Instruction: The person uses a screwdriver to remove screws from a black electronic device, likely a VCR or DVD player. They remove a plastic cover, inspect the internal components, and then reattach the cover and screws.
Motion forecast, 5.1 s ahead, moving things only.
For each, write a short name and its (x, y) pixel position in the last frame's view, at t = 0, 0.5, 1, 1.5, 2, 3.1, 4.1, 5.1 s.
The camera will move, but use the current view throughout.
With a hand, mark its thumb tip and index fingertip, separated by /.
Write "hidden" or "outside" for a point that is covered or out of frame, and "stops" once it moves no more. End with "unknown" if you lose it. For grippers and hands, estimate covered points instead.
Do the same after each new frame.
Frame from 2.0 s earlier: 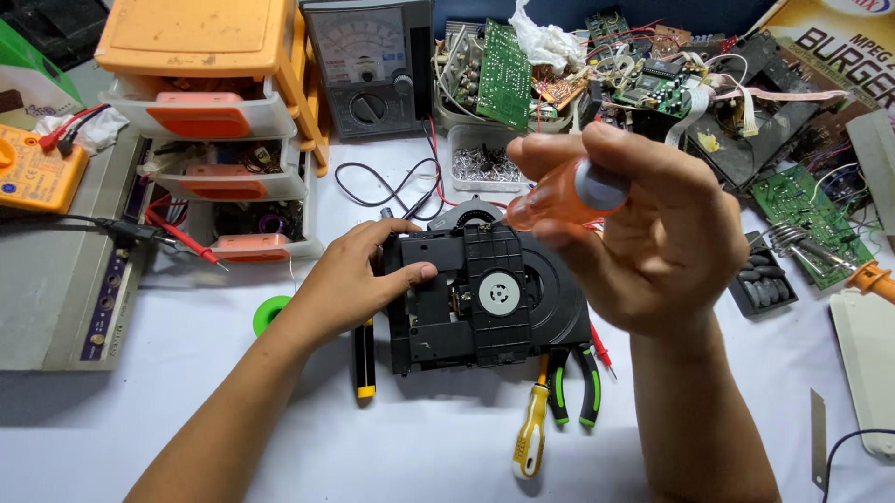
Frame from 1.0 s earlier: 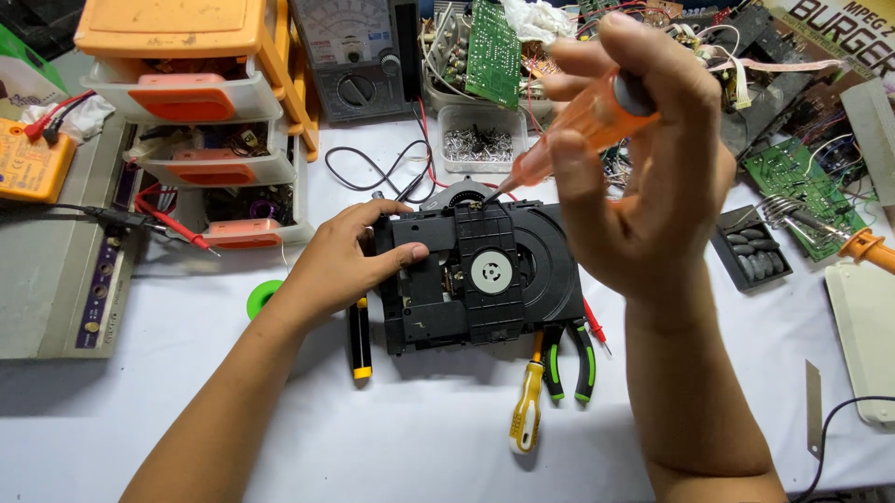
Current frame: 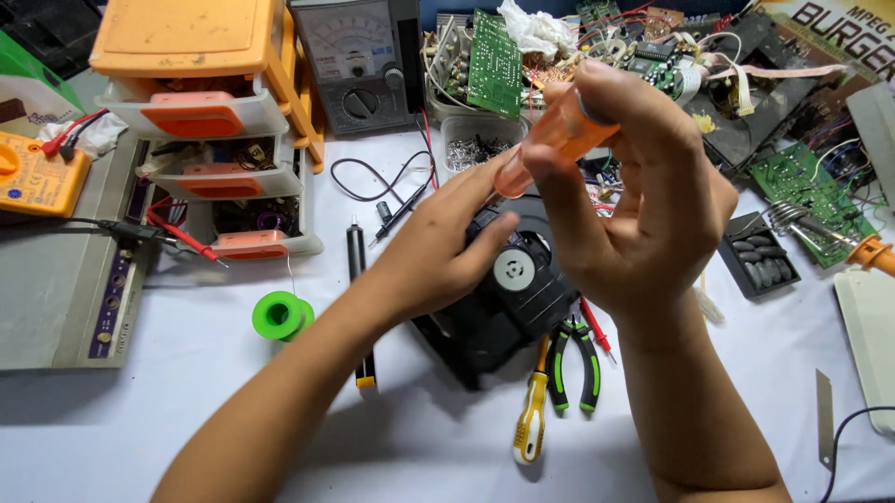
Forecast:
orange-handled screwdriver: (545, 148) (540, 128) (531, 104) (537, 128) (532, 158) (554, 160) (549, 145) (533, 149)
black disc drive mechanism: (501, 282) (505, 282) (500, 283) (487, 283) (469, 288) (481, 285) stops
black plastic cover with white disc clamp: (513, 270) (518, 270) (512, 275) (501, 279) (487, 283) stops
left hand: (514, 220)/(520, 151) (455, 289)/(431, 224) (426, 312)/(429, 242) (404, 277)/(432, 222) (447, 206)/(450, 129) (494, 260)/(473, 212) (495, 264)/(463, 217) (497, 264)/(463, 219)
right hand: (537, 151)/(594, 87) (521, 130)/(583, 60) (503, 105)/(553, 28) (499, 130)/(558, 70) (483, 166)/(552, 111) (516, 168)/(578, 111) (486, 175)/(579, 83) (535, 151)/(525, 53)

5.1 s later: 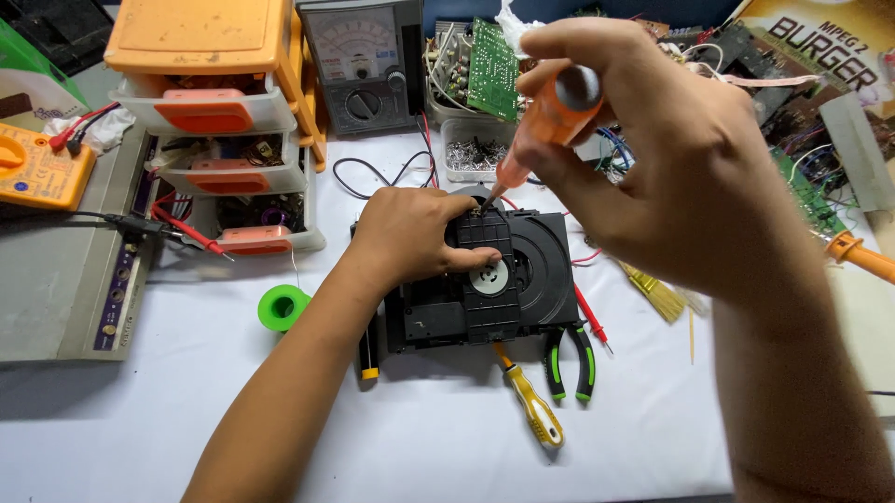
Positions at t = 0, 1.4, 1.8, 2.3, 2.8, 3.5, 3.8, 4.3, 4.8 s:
orange-handled screwdriver: (538, 137) (533, 181) (516, 193) (501, 207) (512, 200) (538, 189) (618, 194) (723, 242) (676, 329)
left hand: (496, 258)/(463, 216) (497, 258)/(456, 222) (497, 258)/(456, 222) (495, 260)/(456, 222) (496, 260)/(454, 223) (496, 256)/(466, 209) (488, 219)/(480, 194) (492, 187)/(467, 198) (462, 159)/(453, 142)
right hand: (539, 140)/(534, 49) (580, 169)/(539, 179) (510, 196)/(560, 176) (516, 194)/(586, 192) (523, 195)/(559, 156) (621, 154)/(594, 169) (634, 198)/(650, 181) (717, 260)/(719, 218) (676, 352)/(678, 344)

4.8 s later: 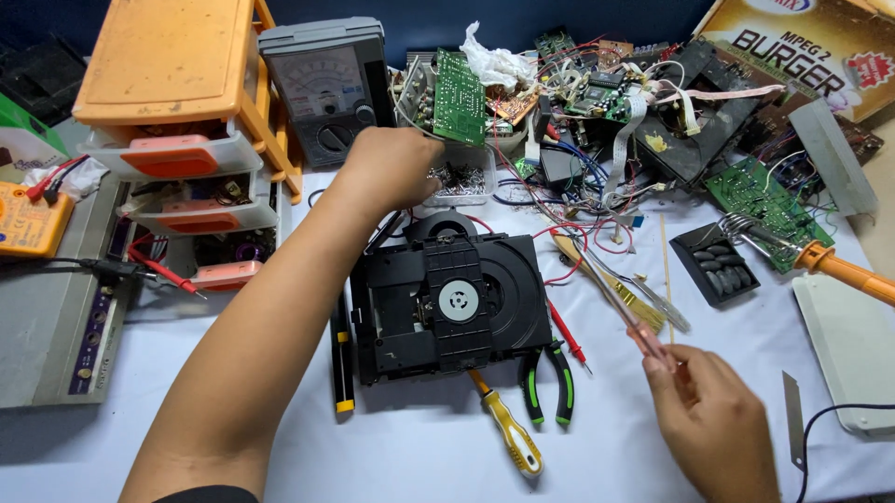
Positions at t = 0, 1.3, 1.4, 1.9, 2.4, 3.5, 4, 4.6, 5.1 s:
orange-handled screwdriver: (650, 344) (616, 364) stops
black disc drive mechanism: (449, 303) (426, 301) (423, 300) (436, 302) (442, 301) (448, 300) (448, 301) (432, 295) (432, 295)
black plastic cover with white disc clamp: (457, 300) (445, 294) (446, 293) (475, 284) (494, 252) (575, 230) (576, 240) (488, 283) (458, 298)
left hand: (435, 182)/(426, 166) (421, 370)/(393, 249) (422, 372)/(392, 250) (422, 372)/(392, 247) (424, 372)/(393, 244) (398, 335)/(375, 249) (386, 325)/(368, 251) (419, 314)/(431, 265) (428, 308)/(441, 329)
right hand: (653, 367)/(656, 358) (420, 308)/(450, 245) (423, 305)/(445, 244) (450, 297)/(463, 229) (482, 274)/(473, 224) (601, 220)/(563, 184) (609, 224)/(552, 217) (476, 323)/(501, 260) (463, 325)/(478, 275)

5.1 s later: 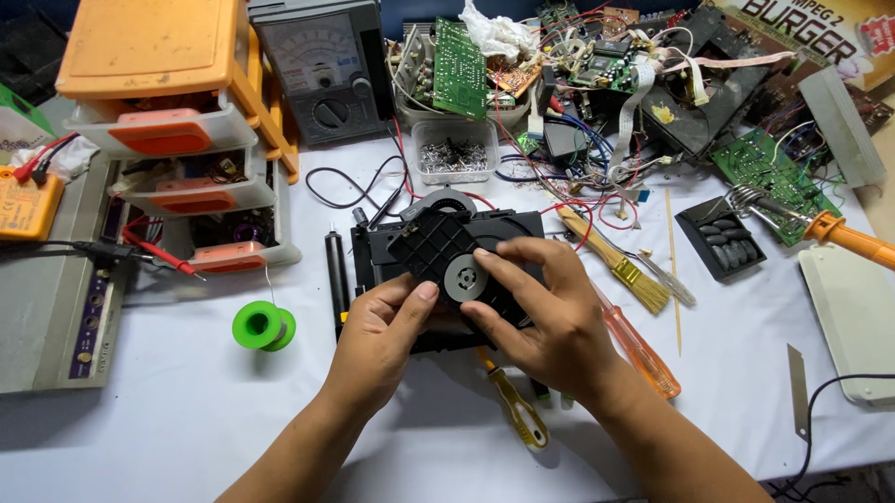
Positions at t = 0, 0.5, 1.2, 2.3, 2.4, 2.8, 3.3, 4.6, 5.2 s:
black plastic cover with white disc clamp: (463, 277) (453, 279) (463, 288) (440, 305) (434, 308) (442, 294) (445, 305) (584, 248) (558, 240)
left hand: (432, 288)/(446, 309) (445, 310)/(462, 287) (456, 325)/(463, 287) (453, 329)/(440, 287) (452, 326)/(433, 285) (422, 301)/(417, 253) (436, 315)/(435, 267) (341, 237)/(335, 240) (372, 257)/(362, 218)
right hand: (469, 304)/(484, 252) (465, 309)/(482, 258) (479, 323)/(479, 280) (484, 329)/(472, 303) (487, 332)/(466, 298) (490, 292)/(464, 265) (476, 307)/(469, 279) (597, 212)/(605, 197) (467, 291)/(456, 270)

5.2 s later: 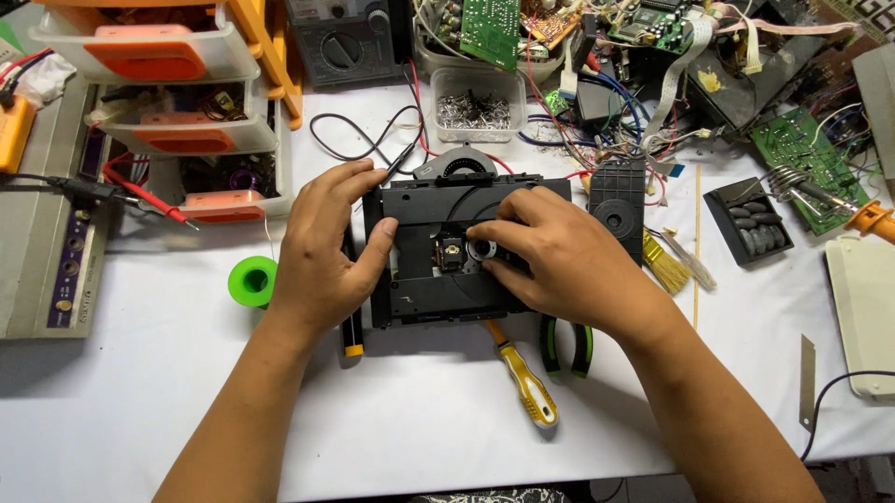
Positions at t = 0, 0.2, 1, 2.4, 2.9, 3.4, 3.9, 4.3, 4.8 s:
left hand: (391, 218)/(383, 172) (393, 221)/(385, 174) (397, 223)/(395, 181) (398, 223)/(396, 181) (398, 223)/(396, 181) (400, 225)/(398, 183) (409, 229)/(407, 184) stops
right hand: (490, 261)/(480, 237) (484, 258)/(486, 231) (512, 223)/(522, 262) (514, 230)/(517, 244) (514, 236)/(517, 245) (529, 228)/(528, 245) (539, 224)/(531, 255) (525, 231)/(512, 254) (524, 231)/(511, 252)

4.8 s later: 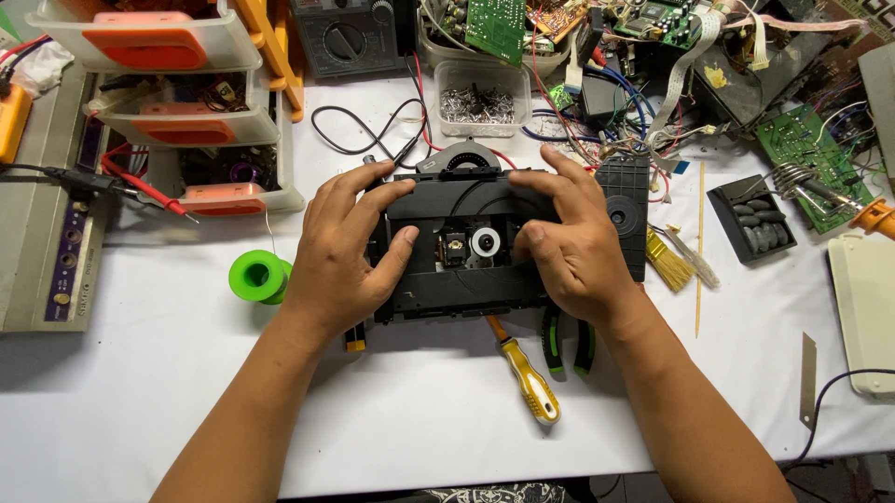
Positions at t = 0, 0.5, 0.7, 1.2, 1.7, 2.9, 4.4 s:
right hand: (528, 227)/(513, 249) (521, 229)/(491, 227) (526, 227)/(502, 238) (526, 230)/(491, 217) (521, 232)/(496, 230) (519, 238)/(491, 216) (521, 238)/(511, 255)

